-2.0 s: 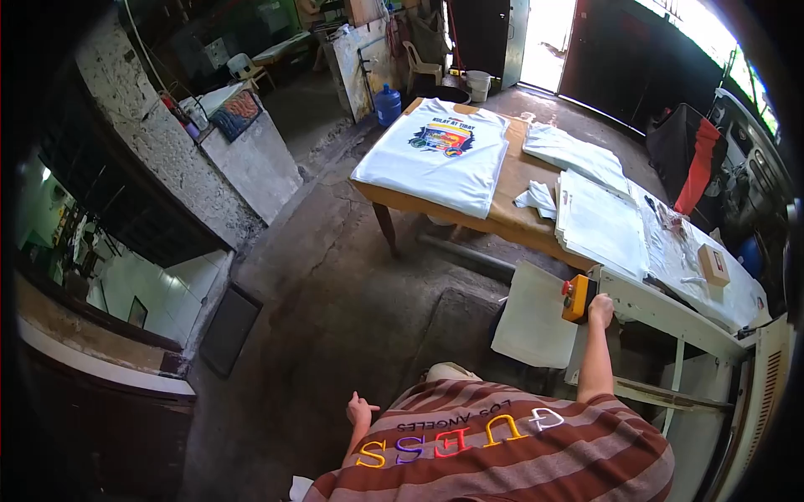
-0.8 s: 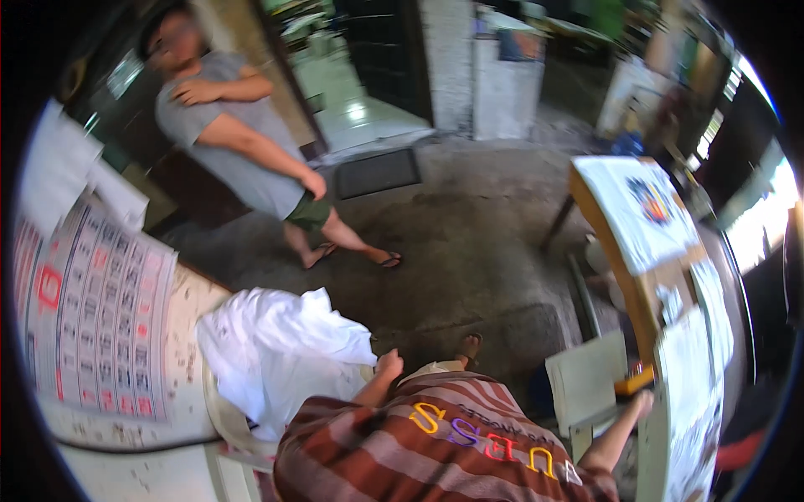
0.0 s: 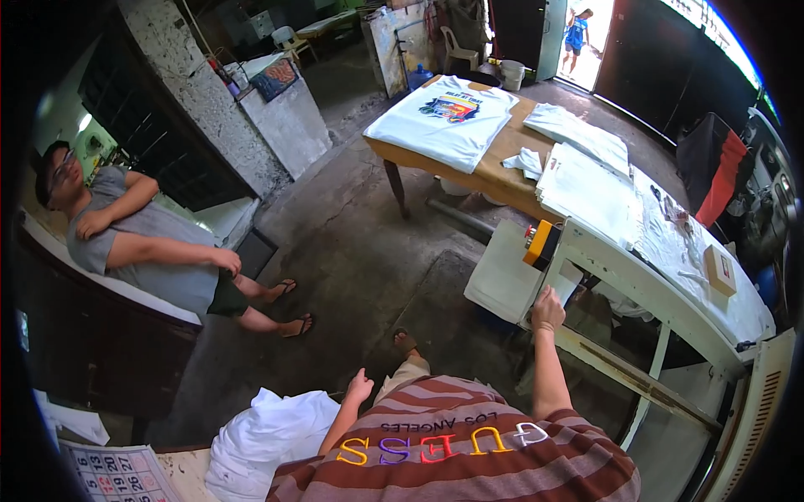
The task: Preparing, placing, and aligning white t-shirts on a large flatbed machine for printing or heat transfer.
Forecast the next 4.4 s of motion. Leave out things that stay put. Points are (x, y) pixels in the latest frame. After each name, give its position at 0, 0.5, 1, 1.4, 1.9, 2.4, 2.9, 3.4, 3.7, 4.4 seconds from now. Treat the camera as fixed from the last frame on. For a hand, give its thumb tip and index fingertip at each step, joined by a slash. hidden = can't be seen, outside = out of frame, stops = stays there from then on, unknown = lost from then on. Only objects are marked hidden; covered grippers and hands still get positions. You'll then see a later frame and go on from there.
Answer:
left hand: (371, 380)/(362, 368) (370, 389)/(368, 381) (372, 402)/(373, 398) (368, 407)/(369, 402) (369, 401)/(370, 396) (363, 421)/(364, 415) (368, 416)/(368, 414) (374, 413)/(376, 410) (377, 417)/(379, 415) (385, 422)/(387, 420)

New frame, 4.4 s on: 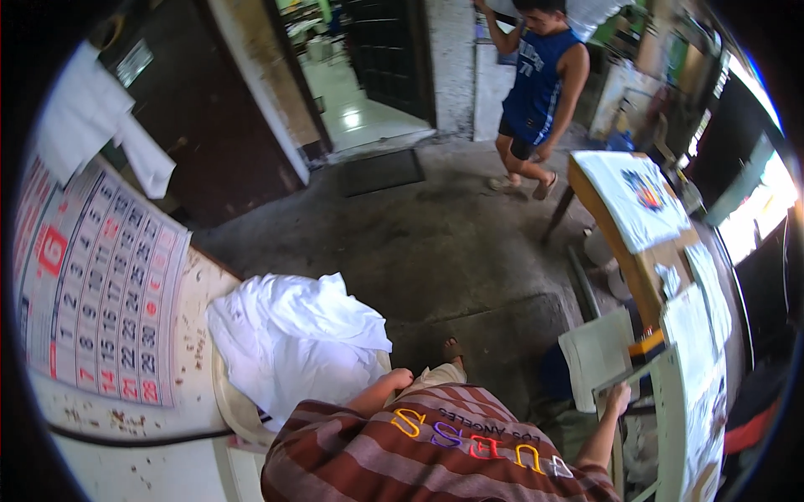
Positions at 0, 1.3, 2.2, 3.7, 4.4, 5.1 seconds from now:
left hand: (411, 383)/(412, 382) (396, 401)/(395, 401) (393, 299)/(395, 301) (621, 389)/(620, 390) (613, 411)/(608, 408) (613, 417)/(612, 414)
right hand: (623, 383)/(619, 388) (623, 389)/(623, 391) (636, 374)/(627, 387) (531, 421)/(529, 420) (487, 272)/(488, 278) (474, 270)/(472, 274)

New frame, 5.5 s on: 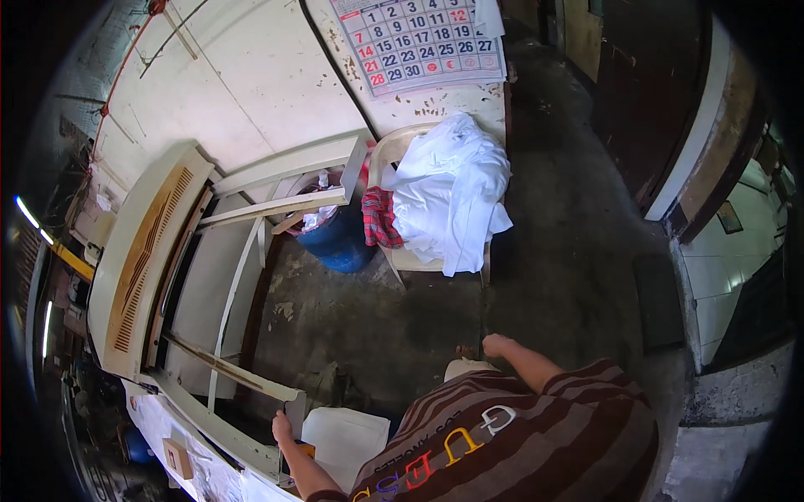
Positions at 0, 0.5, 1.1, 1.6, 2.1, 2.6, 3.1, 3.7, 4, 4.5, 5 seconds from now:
white printed t-shirt: hidden hidden hidden (151, 360) (151, 360) (170, 359) (200, 349) (210, 350) (221, 359) (246, 414) (246, 414)
white printed t-shirt: hidden hidden hidden (156, 310) (156, 310) (156, 310) (156, 310) (156, 310) (156, 310) (227, 222) (233, 240)
left hand: (278, 409)/(283, 418) (275, 406)/(280, 415) (275, 410)/(278, 412) (291, 412)/(294, 415) (260, 434)/(259, 432) (208, 433)/(209, 433) (219, 419)/(220, 427) (224, 420)/(225, 423) (243, 450)/(239, 458) outside outside
right hand: (488, 350)/(488, 349) (533, 370)/(535, 371) (503, 366)/(502, 363) (500, 353)/(503, 354) (455, 345)/(456, 343) (454, 349)/(456, 347) (506, 346)/(510, 348) (470, 313)/(472, 313) (353, 259)/(353, 258) (273, 261)/(276, 254) (269, 260)/(272, 257)

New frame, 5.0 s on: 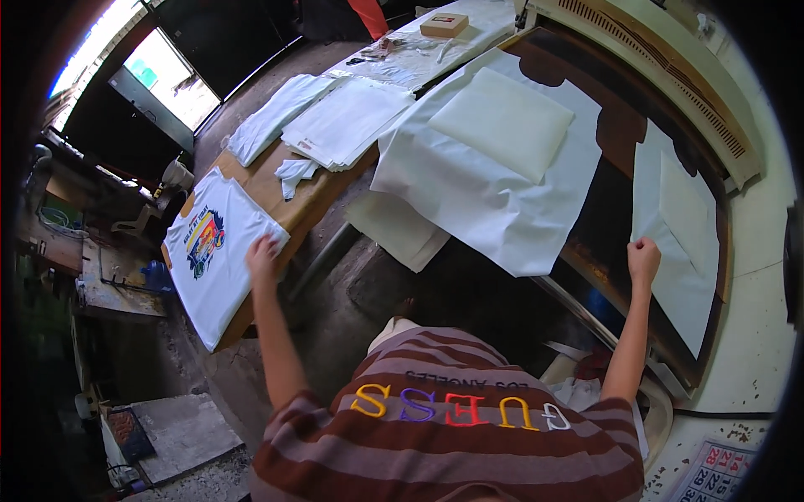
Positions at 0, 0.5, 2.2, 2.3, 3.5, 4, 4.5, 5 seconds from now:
white printed t-shirt: (676, 232) (611, 239) (619, 259) stops
white transfer paper sheet: (502, 123) (502, 123) (476, 193) (474, 194) (314, 311) (350, 260) (391, 225) (379, 212)
white transfer paper sheet: (685, 207) (685, 207) (494, 196) (493, 196) (386, 298) (392, 285) (423, 255) (405, 237)
left hand: (266, 236)/(270, 234) (418, 111)/(415, 114) (424, 241)/(423, 243) (425, 242)/(425, 245) (320, 338)/(349, 350) (324, 285)/(340, 284) (357, 238)/(360, 240) (358, 238)/(357, 239)
right hand: (635, 243)/(637, 248) (505, 314)/(511, 317) (434, 277)/(438, 274) (439, 278)/(441, 279) (301, 321)/(310, 298) (392, 295)/(399, 276) (437, 266)/(448, 256) (429, 254)/(443, 247)

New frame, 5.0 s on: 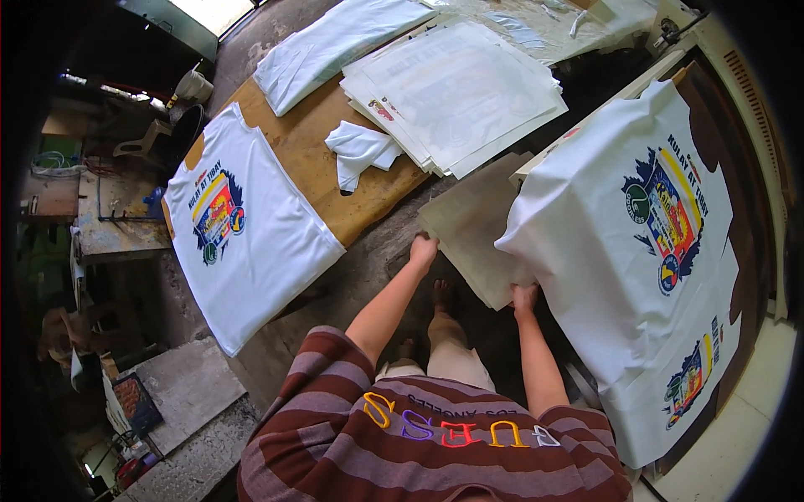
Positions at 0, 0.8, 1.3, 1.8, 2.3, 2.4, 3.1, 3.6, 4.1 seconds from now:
white printed t-shirt: (634, 232) (634, 232) (634, 232) (634, 232) (634, 232) (634, 232) hidden hidden (515, 348)
white printed t-shirt: (678, 376) (678, 376) (678, 376) (665, 393) (766, 341) (767, 326) (642, 246) (640, 251) (502, 375)
white transfer paper sheet: (477, 232) (507, 287) stops
left hand: (436, 243)/(431, 239) (395, 357)/(401, 357) (536, 373)/(544, 354) (586, 398)/(580, 395) unknown
right hand: (512, 286)/(527, 280) (473, 410)/(475, 407) (602, 451)/(597, 432) (614, 462)/(613, 457) unknown

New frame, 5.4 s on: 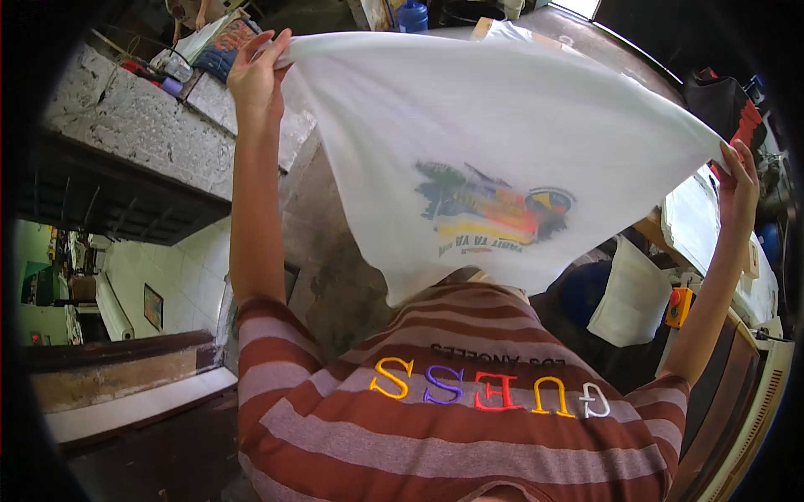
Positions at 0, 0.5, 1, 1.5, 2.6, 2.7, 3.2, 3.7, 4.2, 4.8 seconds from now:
white printed t-shirt: (484, 163) (521, 104) (555, 38) hidden hidden hidden hidden hidden hidden hidden
white printed t-shirt: (484, 163) (520, 103) (552, 41) (560, 17) (547, 100) (547, 100) (547, 100) hidden hidden hidden
left hand: (285, 33)/(268, 32) (296, 16)/(287, 12) outside outside (438, 119)/(441, 113) (462, 117)/(469, 111) (529, 203)/(536, 207) (513, 385)/(510, 390) (508, 424)/(506, 424) (516, 481)/(513, 482)
right hand: (735, 153)/(735, 142) (729, 147)/(733, 137) (681, 22)/(681, 18) (656, 85)/(657, 84) (590, 218)/(595, 217) (572, 231)/(575, 229) (485, 326)/(487, 324) (427, 420)/(426, 420) (433, 461)/(432, 459) outside

